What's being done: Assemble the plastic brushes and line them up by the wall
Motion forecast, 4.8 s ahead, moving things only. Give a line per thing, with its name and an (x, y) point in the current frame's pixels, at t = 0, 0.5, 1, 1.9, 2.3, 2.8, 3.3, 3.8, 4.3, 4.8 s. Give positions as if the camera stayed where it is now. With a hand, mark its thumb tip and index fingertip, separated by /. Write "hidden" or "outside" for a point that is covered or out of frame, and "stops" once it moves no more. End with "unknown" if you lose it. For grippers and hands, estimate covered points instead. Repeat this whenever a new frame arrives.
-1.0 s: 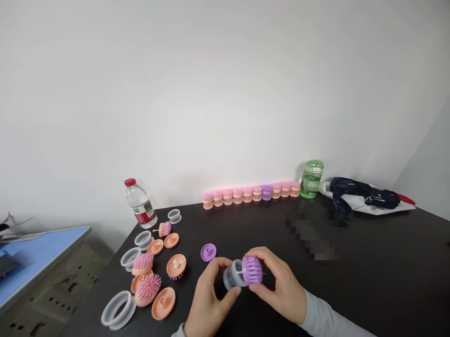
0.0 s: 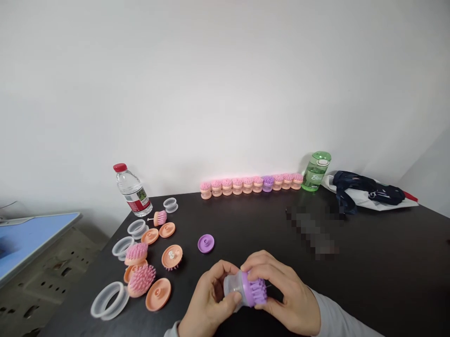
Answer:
purple brush head: (255, 289) (255, 305) (257, 291) (253, 275) (253, 275) (244, 279) (187, 250) (206, 260) (214, 267) (214, 269)
clear plastic brush body: (234, 289) (235, 307) (238, 290) (238, 279) (237, 279) (233, 282) (202, 245) (221, 258) (229, 267) (227, 270)
purple round lid: (206, 243) (206, 243) (206, 243) (206, 243) (206, 243) (206, 243) (219, 250) (234, 257) (239, 266) (239, 272)
left hand: (246, 295)/(241, 282) (238, 276)/(244, 297) (249, 305)/(245, 282) (244, 291)/(239, 273) (245, 292)/(240, 267) (234, 293)/(241, 265) (202, 251)/(186, 237) (224, 265)/(210, 251) (232, 276)/(221, 257) (233, 279)/(225, 264)
right hand: (257, 303)/(248, 287) (261, 306)/(248, 317) (260, 326)/(247, 276) (247, 282)/(251, 268) (248, 286)/(250, 267) (233, 280)/(240, 263) (200, 264)/(198, 243) (230, 274)/(225, 250) (227, 297)/(230, 250) (230, 309)/(234, 257)

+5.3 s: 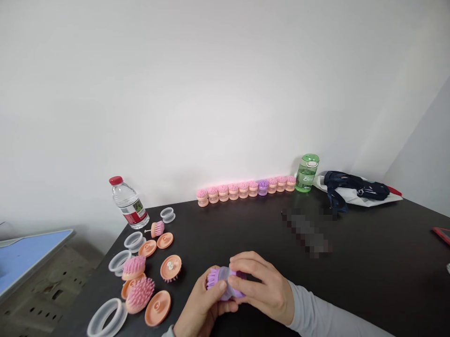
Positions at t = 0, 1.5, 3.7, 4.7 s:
purple brush head: (214, 281) (219, 285) (287, 183) (291, 186)
clear plastic brush body: (225, 284) (234, 281) hidden (290, 192)
purple round lid: (238, 288) (243, 279) hidden (290, 196)
pink brush head: (171, 268) (171, 268) (171, 268) (203, 278)
clear plastic brush body: (107, 318) (107, 318) (107, 318) (104, 330)
left hand: (228, 278)/(230, 276) (241, 304)/(227, 274) (219, 282)/(223, 256) outside/(101, 324)
right hand: (235, 303)/(229, 284) (239, 273)/(237, 279) (280, 188)/(282, 179) (201, 294)/(196, 273)

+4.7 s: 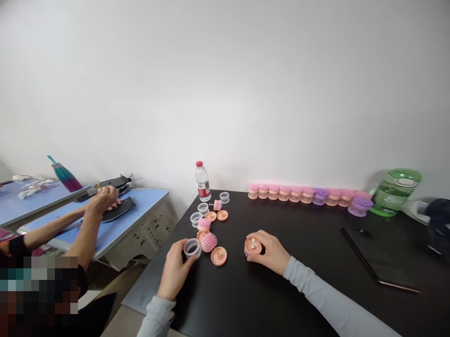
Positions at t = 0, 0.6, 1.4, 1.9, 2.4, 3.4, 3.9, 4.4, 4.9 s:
pink brush head: (252, 247) (305, 243) (298, 252) (299, 254) (293, 250) (230, 207) (262, 233) (269, 239) (268, 238)
clear plastic brush body: (192, 248) (275, 237) (280, 250) (283, 253) (278, 251) (238, 215) (271, 241) (276, 248) (274, 246)
peach round lid: (219, 256) (219, 256) (219, 256) (219, 256) (219, 256) (261, 250) (286, 247) (287, 251) (286, 247)
left hand: (195, 255)/(190, 244) (283, 250)/(280, 232) (290, 255)/(288, 250) (297, 268)/(289, 248) (296, 269)/(281, 246) (241, 214)/(229, 202) (275, 246)/(264, 227) (284, 252)/(272, 238) (283, 251)/(273, 240)
right hand: (249, 258)/(247, 242) (292, 250)/(296, 237) (293, 266)/(290, 247) (295, 258)/(290, 243) (292, 262)/(292, 234) (219, 262)/(216, 254) (288, 259)/(279, 235) (275, 262)/(284, 244) (283, 262)/(285, 233)

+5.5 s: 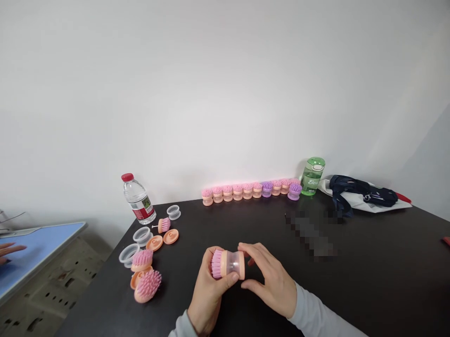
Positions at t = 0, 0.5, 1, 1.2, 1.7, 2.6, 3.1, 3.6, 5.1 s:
pink brush head: (219, 264) (221, 263) (223, 263) (226, 265) (261, 215) (285, 190) stops
clear plastic brush body: (233, 265) (236, 264) (237, 266) (232, 265) (253, 237) (284, 196) stops
peach round lid: (242, 265) (244, 265) (245, 265) (239, 266) (260, 226) (276, 208) (284, 200) stops
pink brush head: (148, 286) (148, 286) (148, 286) (148, 286) (148, 286) (148, 286) (148, 286) (198, 283) (249, 237)
clear plastic brush body: (129, 255) (129, 255) (129, 255) (129, 255) (129, 255) (129, 255) (165, 245) (198, 236) (213, 235)
pink brush head: (142, 260) (142, 260) (142, 260) (142, 260) (142, 260) (142, 260) (170, 258) (197, 257) hidden
left hand: (241, 274)/(226, 256) (242, 277)/(227, 256) (241, 276)/(226, 254) (237, 273)/(230, 254) (231, 270)/(228, 241) (197, 254)/(197, 234) (149, 244)/(138, 240) (186, 239)/(190, 230) (217, 245)/(217, 227)
right hand: (238, 286)/(240, 246) (242, 276)/(241, 244) (243, 271)/(240, 247) (234, 288)/(235, 245) (259, 222)/(259, 209) (269, 205)/(270, 195) (253, 263)/(246, 253) (241, 286)/(233, 260) (249, 244)/(253, 227)

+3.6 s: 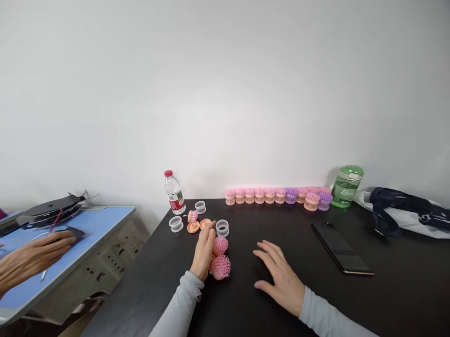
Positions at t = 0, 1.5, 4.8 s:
pink brush head: (221, 268) (270, 234) (276, 273)
clear plastic brush body: (222, 228) (236, 228) (260, 272)
left hand: (212, 229)/(215, 222) (239, 238)/(240, 222) (271, 290)/(262, 269)
right hand: (259, 281)/(253, 255) (270, 241)/(275, 227) (269, 283)/(268, 265)

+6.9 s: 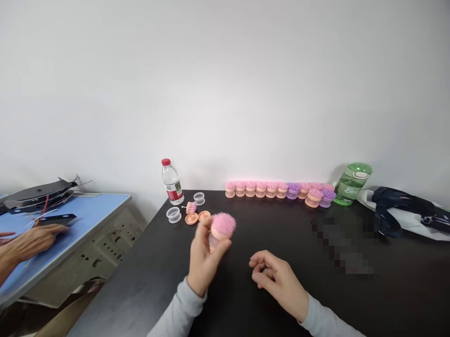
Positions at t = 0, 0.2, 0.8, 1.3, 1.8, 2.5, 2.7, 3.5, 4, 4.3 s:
pink brush head: (223, 227) (194, 215) (202, 227) (238, 252) (239, 259) (242, 263) (245, 267) (239, 258) (242, 261) (248, 262)
clear plastic brush body: (216, 241) (202, 224) (216, 230) (250, 255) (252, 262) (255, 268) (259, 271) (252, 259) (255, 264) hidden
peach round lid: (210, 252) (210, 252) (229, 287) (262, 258) (263, 267) (266, 272) (268, 273) (260, 262) (263, 267) (258, 266)
left hand: (227, 238)/(216, 219) (199, 219)/(198, 210) (215, 232)/(209, 218) (249, 261)/(244, 242) (259, 276)/(248, 250) (264, 281)/(250, 258) (270, 295)/(253, 261) (263, 274)/(247, 251) (263, 277)/(250, 253) (251, 269)/(248, 241)
right hand: (252, 274)/(250, 266) (229, 283)/(215, 266) (240, 299)/(223, 284) (261, 274)/(276, 267) (256, 283)/(262, 250) (265, 306)/(265, 270) (266, 284)/(274, 281) (265, 285)/(262, 244) (259, 277)/(258, 254) (253, 290)/(252, 249)

